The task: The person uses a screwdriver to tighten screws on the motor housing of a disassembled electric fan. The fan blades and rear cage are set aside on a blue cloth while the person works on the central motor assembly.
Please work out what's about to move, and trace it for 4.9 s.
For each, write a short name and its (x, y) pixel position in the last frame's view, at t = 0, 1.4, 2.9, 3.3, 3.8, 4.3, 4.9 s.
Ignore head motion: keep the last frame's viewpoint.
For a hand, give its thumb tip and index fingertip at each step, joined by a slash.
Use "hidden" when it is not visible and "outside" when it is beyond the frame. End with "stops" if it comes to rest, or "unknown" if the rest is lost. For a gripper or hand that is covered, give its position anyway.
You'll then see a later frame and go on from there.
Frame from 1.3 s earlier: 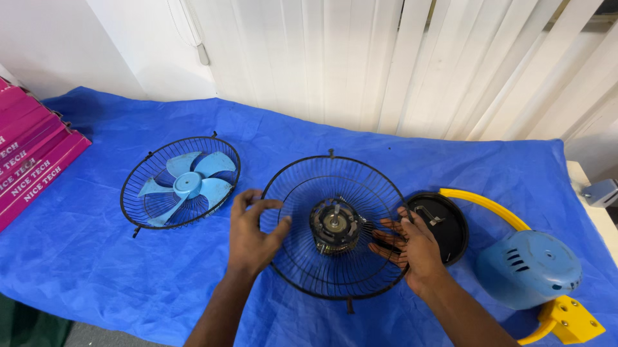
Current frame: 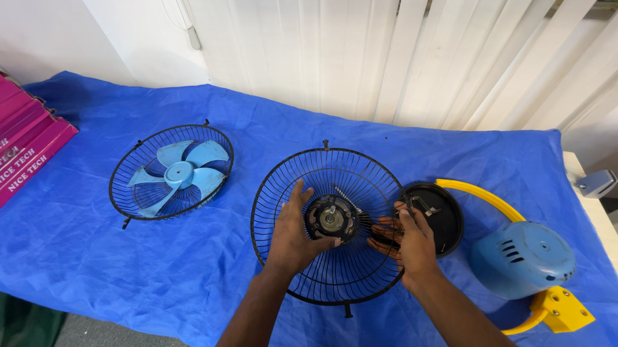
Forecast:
left hand: (338, 246)/(299, 181) (332, 247)/(294, 166) (331, 235)/(323, 203) (332, 225)/(329, 213) (333, 224)/(330, 211) stops
right hand: (405, 210)/(392, 205) (406, 213)/(393, 210) (406, 216)/(392, 210) (408, 217)/(395, 211) (408, 221)/(395, 215) stops

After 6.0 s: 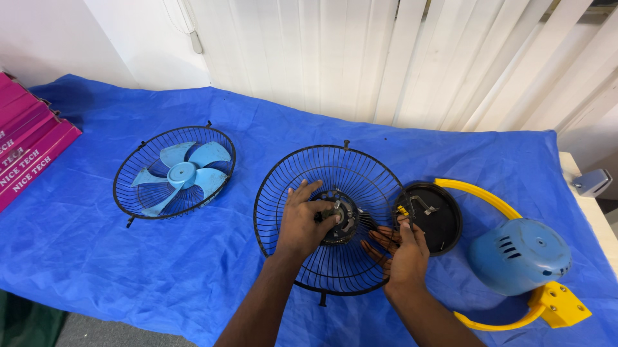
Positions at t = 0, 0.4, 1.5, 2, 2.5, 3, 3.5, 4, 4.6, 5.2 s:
left hand: (337, 219)/(334, 209) (337, 220)/(333, 210) (333, 220)/(331, 209) (334, 221)/(331, 208) (335, 221)/(332, 208) (334, 223)/(332, 211) (334, 224)/(331, 212) (334, 224)/(333, 211) (346, 229)/(331, 214) (343, 229)/(330, 214)
right hand: (407, 222)/(395, 218) (406, 221)/(395, 216) (434, 221)/(435, 214) (408, 229)/(414, 224) (400, 181)/(391, 180) (352, 220)/(352, 219) (352, 224)/(355, 221) (347, 221)/(353, 221) (351, 221)/(354, 221) (361, 222)/(359, 212)

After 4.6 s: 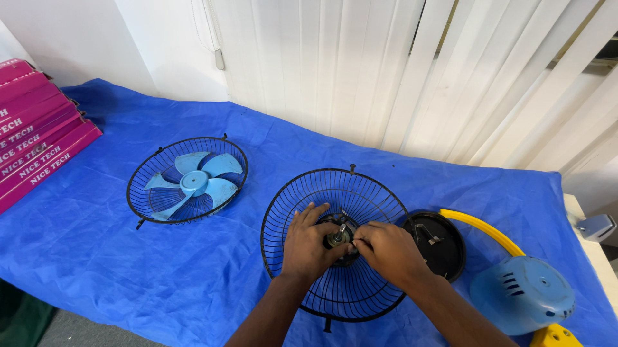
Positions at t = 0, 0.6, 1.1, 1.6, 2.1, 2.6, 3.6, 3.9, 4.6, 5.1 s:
right hand: (356, 242)/(359, 243) (366, 244)/(364, 234) (360, 233)/(358, 226) (356, 239)/(354, 233) (349, 241)/(366, 244) (346, 240)/(355, 238) (352, 241)/(355, 234) (354, 237)/(356, 233) (353, 236)/(354, 232) (354, 240)/(359, 235)

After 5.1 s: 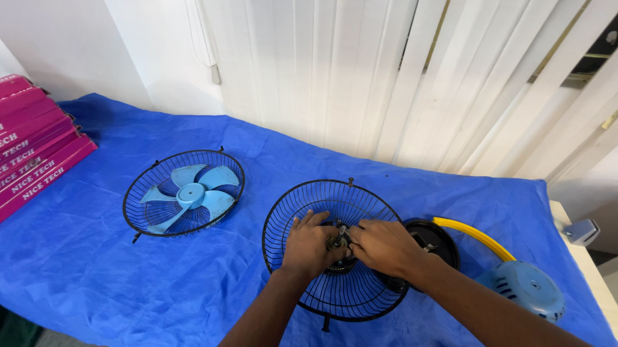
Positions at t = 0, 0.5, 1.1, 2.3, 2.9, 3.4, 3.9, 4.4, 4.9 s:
black-handled screwdriver: hidden (378, 254) (382, 239) (396, 204) (389, 212) (389, 213) (380, 208) (374, 208) (366, 206)
left hand: (347, 253)/(337, 234) (346, 249)/(333, 229) (345, 246)/(331, 226) (355, 250)/(351, 240) (355, 251)/(349, 237) stops
right hand: (354, 246)/(359, 241) (430, 254)/(429, 248) (400, 256)/(399, 268) (411, 189)/(419, 162) (399, 197)/(404, 171) (401, 201)/(405, 174) (376, 192)/(377, 151) (367, 191)/(372, 158) (355, 182)/(363, 158)

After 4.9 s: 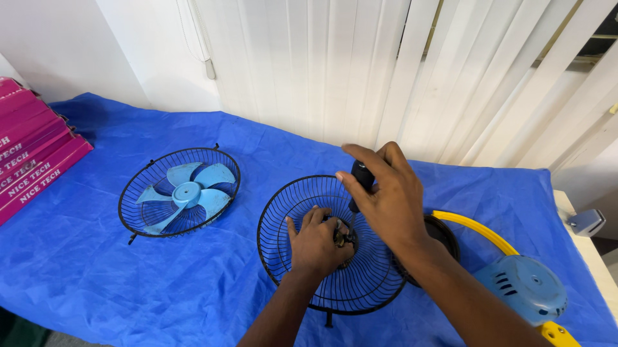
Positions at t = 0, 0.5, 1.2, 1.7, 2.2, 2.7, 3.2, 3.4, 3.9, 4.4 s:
right hand: (344, 179)/(353, 153) (348, 183)/(354, 160) (336, 174)/(332, 152) (334, 174)/(341, 167) (338, 181)/(347, 177) (342, 168)/(330, 139) (336, 165)/(327, 136) (346, 175)/(350, 156) (341, 169)/(336, 144) (344, 168)/(334, 135)

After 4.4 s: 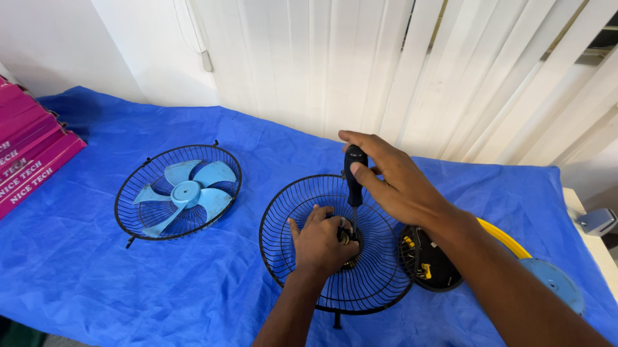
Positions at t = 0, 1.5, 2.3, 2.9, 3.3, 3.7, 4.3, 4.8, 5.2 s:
right hand: (352, 168)/(341, 134) (346, 189)/(338, 160) (340, 182)/(344, 155) (341, 170)/(344, 143) (352, 166)/(340, 139) (330, 182)/(325, 157) (338, 177)/(332, 150) (347, 175)/(324, 143) (337, 176)/(334, 153)

